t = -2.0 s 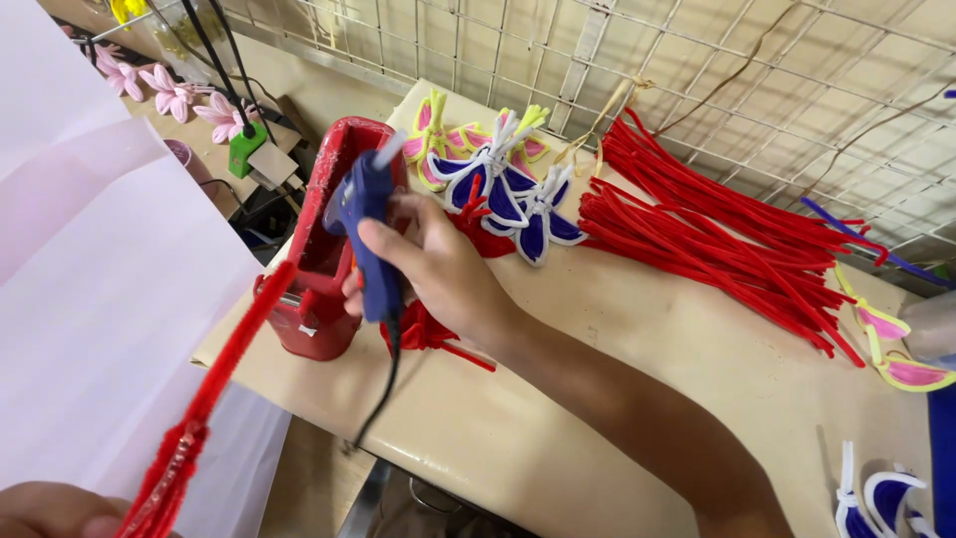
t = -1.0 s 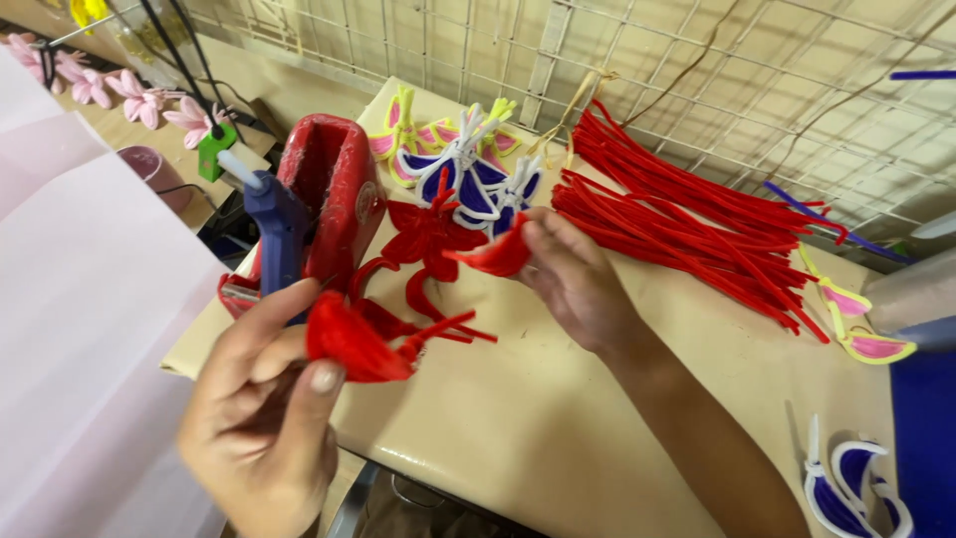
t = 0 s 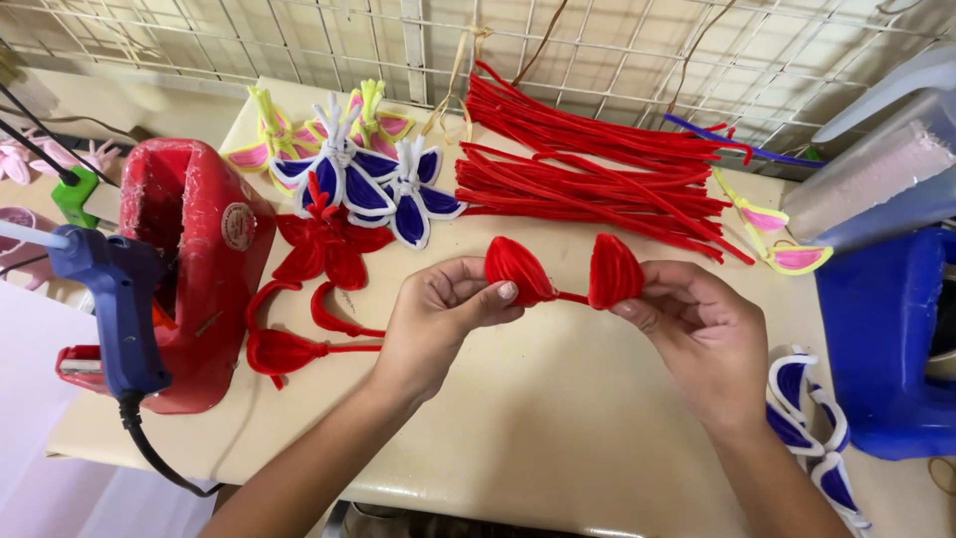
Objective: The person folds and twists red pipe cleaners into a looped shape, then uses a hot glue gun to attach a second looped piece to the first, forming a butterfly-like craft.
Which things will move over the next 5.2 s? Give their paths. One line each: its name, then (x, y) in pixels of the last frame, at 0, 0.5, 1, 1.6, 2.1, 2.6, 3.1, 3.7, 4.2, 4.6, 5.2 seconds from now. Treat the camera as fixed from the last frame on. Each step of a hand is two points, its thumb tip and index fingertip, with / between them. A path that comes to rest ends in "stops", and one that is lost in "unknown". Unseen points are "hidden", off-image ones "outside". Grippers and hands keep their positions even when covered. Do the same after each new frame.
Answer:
red pipe-cleaner petal: (517, 271) (524, 283) (523, 285) (524, 282) (544, 358) (546, 400) (534, 329) (529, 297) (548, 352) (539, 339) (552, 372)
red pipe-cleaner petal: (614, 272) (593, 277) (588, 280) (589, 279) (638, 365) (657, 435) (625, 345) (609, 303) (623, 369) (627, 351) (623, 390)
left hand: (514, 288)/(518, 276) (519, 296)/(524, 289) (520, 296)/(524, 289) (521, 299)/(522, 290) (508, 368)/(525, 348) (515, 394)/(526, 390) (523, 346)/(521, 324) (527, 323)/(525, 308) (519, 351)/(535, 347) (522, 349)/(530, 339) (529, 364)/(537, 365)
right hand: (619, 306)/(636, 274) (596, 302)/(608, 284) (589, 302)/(602, 285) (591, 304)/(605, 288) (654, 380)/(643, 366) (672, 449)/(659, 412) (621, 359)/(622, 341) (590, 327)/(607, 316) (619, 375)/(619, 359) (599, 353)/(617, 349) (603, 398)/(616, 373)

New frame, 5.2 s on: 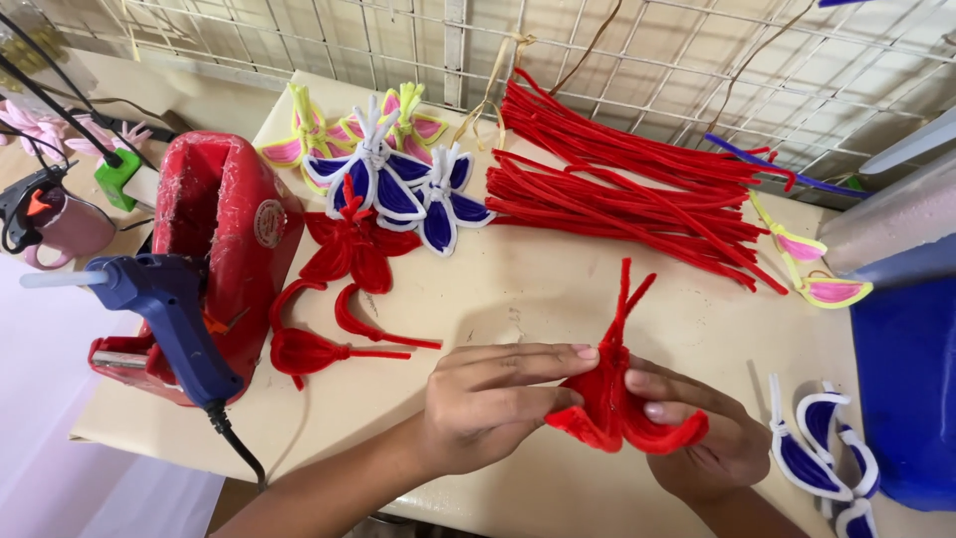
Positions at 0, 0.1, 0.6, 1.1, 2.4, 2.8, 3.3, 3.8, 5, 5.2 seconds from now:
red pipe-cleaner petal: (592, 408) (591, 405) (584, 372) (574, 356) (559, 303) (591, 405) (589, 419) (582, 365) (589, 398) (587, 397)
red pipe-cleaner petal: (657, 426) (656, 425) (643, 393) (640, 380) (619, 321) (650, 423) (649, 441) (635, 385) (645, 418) (643, 420)
left hand: (568, 398)/(576, 399) (569, 396)/(575, 397) (566, 377)/(574, 370) (567, 364)/(573, 348) (559, 326)/(555, 329) (557, 381)/(572, 386) (566, 397)/(576, 395) (559, 361)/(568, 364) (562, 379)/(582, 377) (561, 377)/(581, 377)
right hand: (634, 432)/(651, 408) (631, 426)/(651, 408) (631, 391)/(644, 387) (628, 386)/(641, 388) (614, 346)/(615, 329) (636, 420)/(642, 400) (627, 439)/(642, 417) (629, 385)/(628, 376) (628, 413)/(635, 396) (629, 412)/(632, 398)

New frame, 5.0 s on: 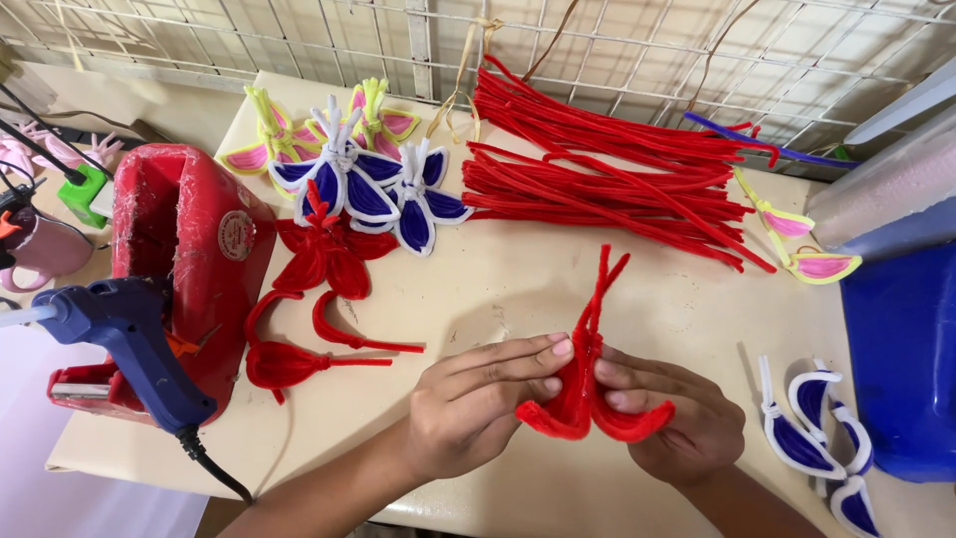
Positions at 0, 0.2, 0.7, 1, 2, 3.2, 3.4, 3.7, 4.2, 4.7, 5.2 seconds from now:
red pipe-cleaner petal: (626, 417) (624, 418) (621, 421) (621, 401) (635, 428) (636, 433) (636, 431) (636, 428) (638, 429) (630, 424) (635, 442)
right hand: (609, 412)/(615, 395) (609, 411)/(612, 396) (619, 419)/(612, 400) (634, 429)/(628, 363) (715, 493)/(608, 375) (680, 323)/(678, 308) (666, 329)/(690, 332) (648, 317)/(659, 303) (660, 368)/(621, 382) (652, 358)/(594, 382) (699, 288)/(741, 279)

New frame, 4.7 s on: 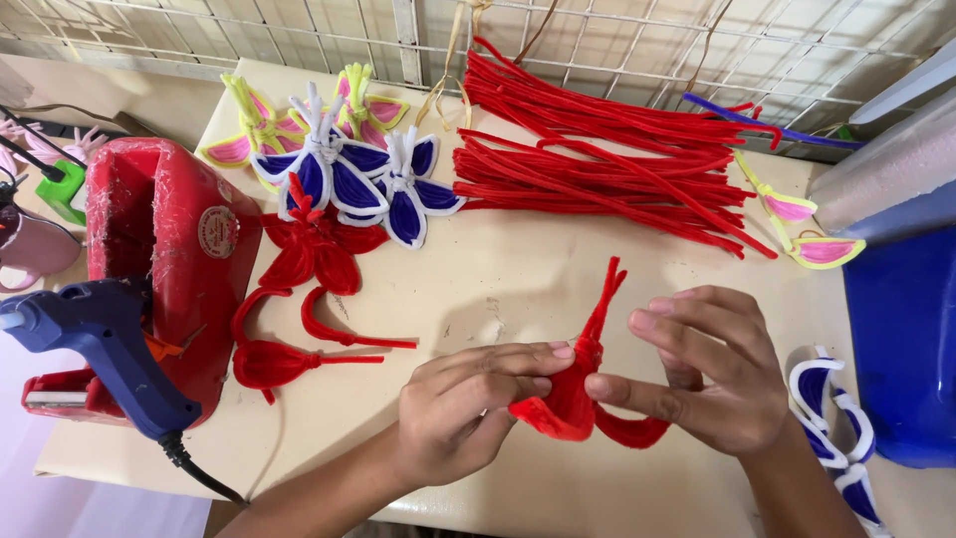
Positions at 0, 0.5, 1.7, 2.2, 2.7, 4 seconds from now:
red pipe-cleaner petal: (560, 405) (561, 409) (495, 284) (571, 446) (568, 448) (495, 282)
red pipe-cleaner petal: (626, 427) (631, 447) (564, 278) (649, 457) (642, 464) (550, 257)
left hand: (516, 376)/(537, 394) (533, 389)/(538, 401) (502, 311)/(498, 317) (554, 421)/(556, 418) (553, 413)/(555, 416) (515, 300)/(510, 305)
right hand: (650, 355)/(589, 381) (698, 281)/(742, 272) (665, 275)/(688, 213) (639, 429)/(638, 403) (618, 428)/(623, 412) (623, 282)/(631, 285)

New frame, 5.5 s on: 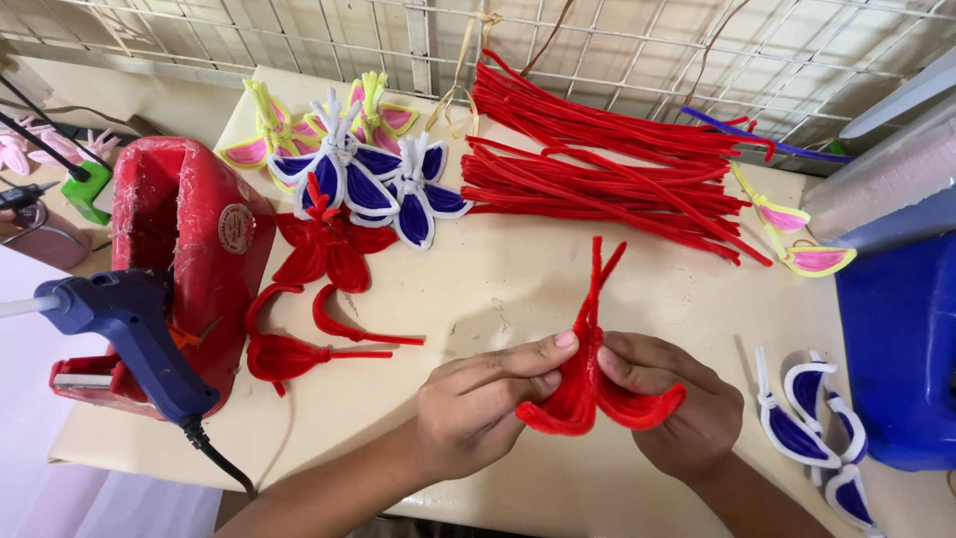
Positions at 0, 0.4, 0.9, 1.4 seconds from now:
red pipe-cleaner petal: (565, 400) (559, 387) (538, 314) (513, 332)
red pipe-cleaner petal: (633, 403) (626, 391) (605, 290) (569, 299)
left hand: (542, 383)/(551, 383) (529, 368)/(539, 381) (551, 347)/(543, 340) (544, 337)/(538, 301)
right hand: (610, 380)/(609, 360) (610, 369)/(608, 350) (612, 327)/(611, 308) (592, 330)/(590, 318)

